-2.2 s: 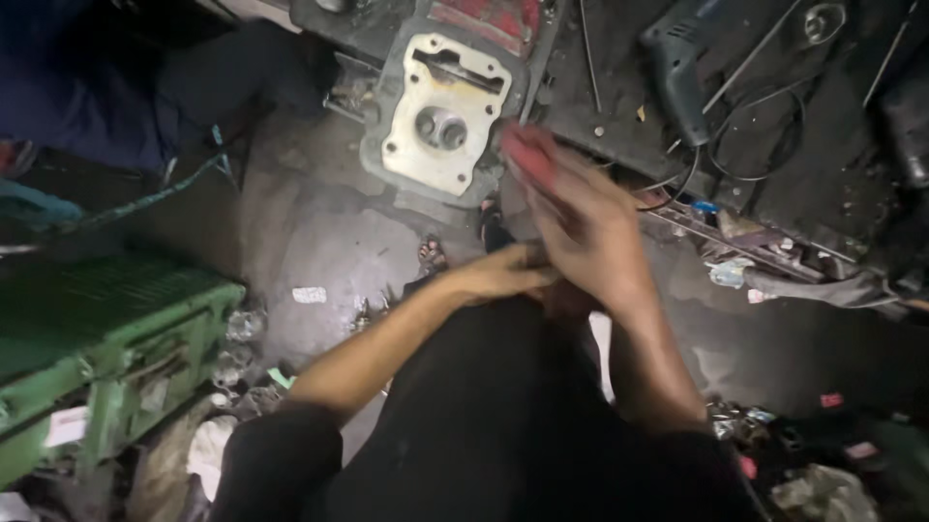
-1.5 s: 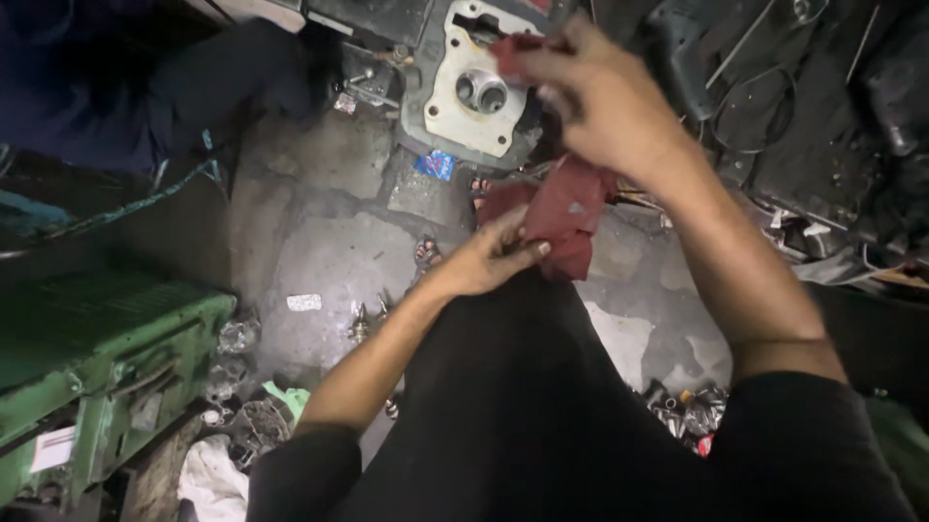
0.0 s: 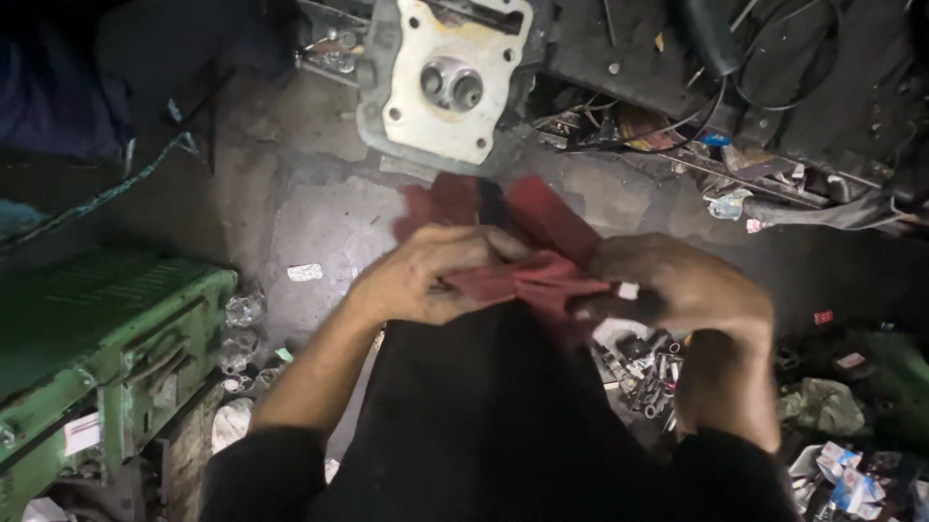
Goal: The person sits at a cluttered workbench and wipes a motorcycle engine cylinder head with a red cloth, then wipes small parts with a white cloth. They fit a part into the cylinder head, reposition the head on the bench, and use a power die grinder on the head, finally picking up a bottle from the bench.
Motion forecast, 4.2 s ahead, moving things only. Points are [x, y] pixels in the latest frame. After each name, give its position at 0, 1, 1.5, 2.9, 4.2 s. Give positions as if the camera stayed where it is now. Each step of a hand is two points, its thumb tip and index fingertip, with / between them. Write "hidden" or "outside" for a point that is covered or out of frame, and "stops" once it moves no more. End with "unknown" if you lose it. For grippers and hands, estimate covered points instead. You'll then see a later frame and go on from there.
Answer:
red cloth: [520, 261] [532, 185] [523, 198] [547, 228] [570, 215]
left hand: [506, 297]/[499, 274] [560, 211]/[589, 194] [524, 216]/[534, 181] [499, 266]/[509, 241] [527, 302]/[533, 286]
right hand: [599, 316]/[591, 283] [497, 141]/[478, 106] [553, 146]/[502, 100] [576, 165]/[580, 102] [530, 101]/[493, 98]

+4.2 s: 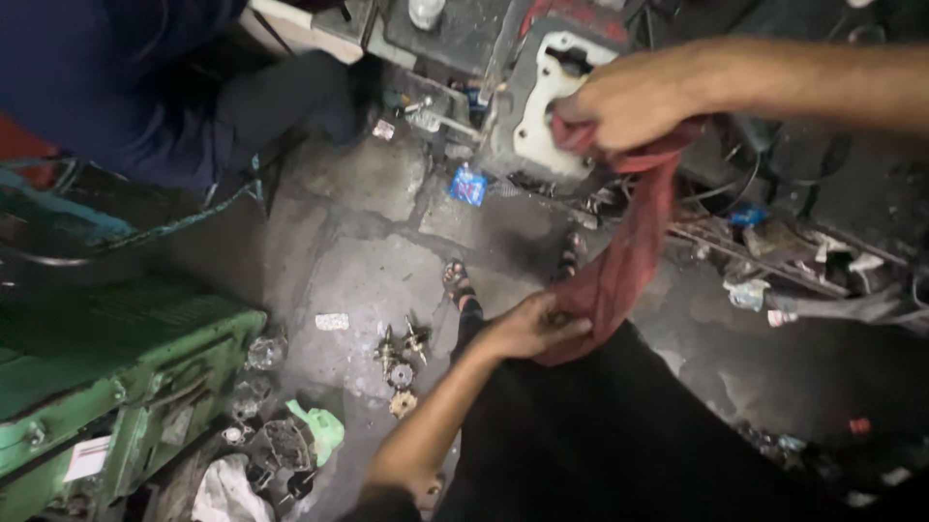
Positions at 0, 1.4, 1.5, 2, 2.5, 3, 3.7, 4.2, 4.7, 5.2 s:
red cloth: [636, 239] [773, 161] [772, 152] [798, 113] stops
metal engine valve: hidden hidden hidden hidden hidden [812, 54] [737, 72] hidden hidden hidden
left hand: [583, 330]/[587, 318] [814, 170]/[789, 152] [791, 109]/[776, 99] [629, 39]/[633, 17] [778, 47]/[773, 23] [834, 72]/[836, 47] [743, 113]/[722, 32] [648, 151]/[624, 121] [661, 151]/[651, 139] [867, 109]/[861, 34]
right hand: [611, 141]/[577, 140] [781, 165]/[792, 136] [818, 134]/[839, 107] [788, 111]/[788, 90] [813, 61]/[816, 47] [795, 84]/[794, 73] [736, 63]/[734, 51] outside unknown

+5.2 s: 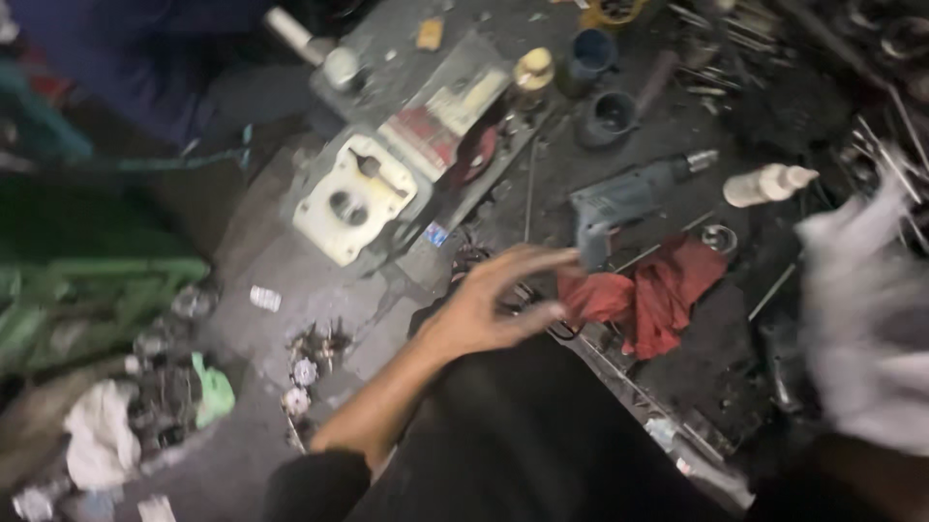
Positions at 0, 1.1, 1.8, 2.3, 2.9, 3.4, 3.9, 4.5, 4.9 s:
white cloth: [864, 312] [461, 313] [453, 283] [430, 287] [441, 291] [441, 287] [428, 290] [421, 280] [403, 252]
left hand: [562, 321]/[576, 252] [491, 346]/[506, 328] [479, 320]/[501, 304] [453, 329]/[469, 325] [443, 321]/[463, 303] [449, 332]/[471, 310] [444, 324]/[461, 304] [418, 321]/[435, 298] [417, 335]/[434, 316]
right hand: [847, 284]/[845, 261] [438, 296]/[434, 279] [414, 251]/[404, 237] [397, 265]/[406, 244] [422, 251]/[431, 233] [401, 236]/[402, 227] [413, 240]/[408, 230] [420, 206]/[402, 206] [378, 211]/[372, 207]

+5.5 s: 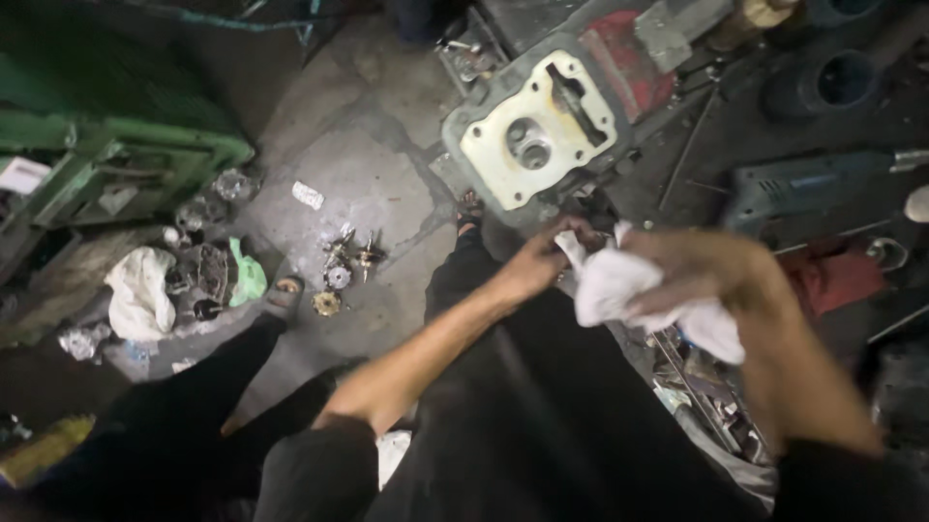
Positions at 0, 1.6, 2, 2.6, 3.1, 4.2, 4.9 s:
white cloth: [646, 293] [788, 451] [795, 439] [785, 367] [811, 381] [810, 374] [760, 367]
metal engine valve: hidden hidden hidden [868, 390] [827, 383] [770, 493] [802, 371]
right hand: [623, 303]/[598, 291] [716, 420]/[699, 385] [749, 397]/[729, 362] [789, 349]/[770, 313] [800, 349]/[787, 309] [796, 356]/[794, 325] [736, 343]/[738, 308]

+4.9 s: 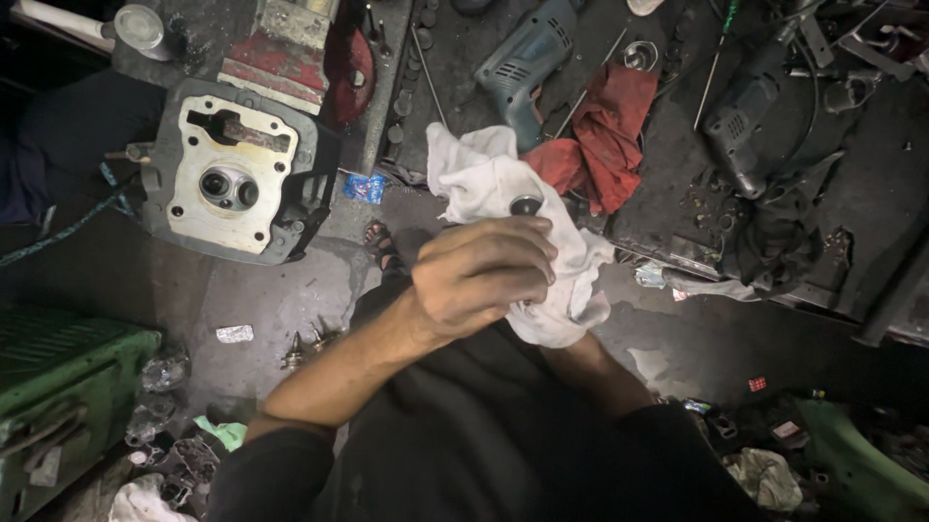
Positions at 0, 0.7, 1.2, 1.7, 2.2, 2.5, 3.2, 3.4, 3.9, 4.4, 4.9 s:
white cloth: [523, 225] [554, 261] [547, 275] [512, 241] [522, 199] [466, 105] [439, 98] [430, 95] stops
metal engine valve: [525, 209] [484, 253] [462, 276] [504, 246] [472, 222] [413, 199] [286, 150] [261, 150] [249, 178] [284, 187] [271, 186]
left hand: [534, 304]/[542, 282] [452, 269]/[487, 244] [435, 300]/[443, 269] [461, 275]/[453, 243] [463, 250]/[439, 222] [413, 301]/[402, 270] [370, 330]/[351, 331] [359, 342]/[352, 361] [298, 260]/[316, 215] [303, 243]/[308, 209] [307, 241]/[311, 207]
right hand: [513, 216]/[494, 188] [496, 260]/[472, 235] [489, 284]/[460, 265] [511, 249]/[488, 218] [482, 233]/[458, 202] [522, 133]/[502, 120] [291, 151]/[269, 128] [267, 143]/[260, 121] [283, 186]/[225, 176] [313, 214]/[285, 191] [302, 209]/[267, 186]

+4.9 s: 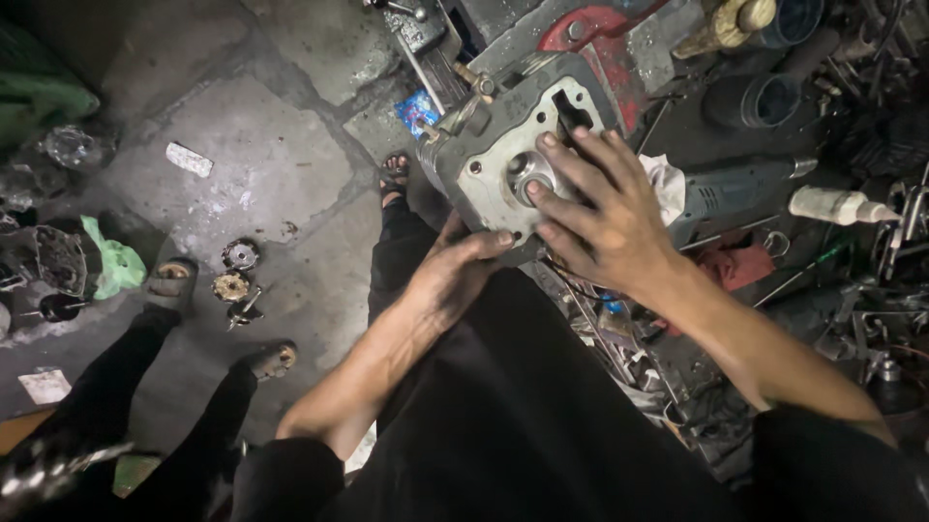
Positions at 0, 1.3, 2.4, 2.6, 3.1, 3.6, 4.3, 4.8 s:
right hand: [543, 226]/[537, 189] [543, 215]/[542, 191] [542, 210]/[538, 188] [543, 203]/[543, 187] [536, 213]/[542, 186] [539, 217]/[538, 191] [546, 215]/[544, 189] [542, 225]/[533, 186]

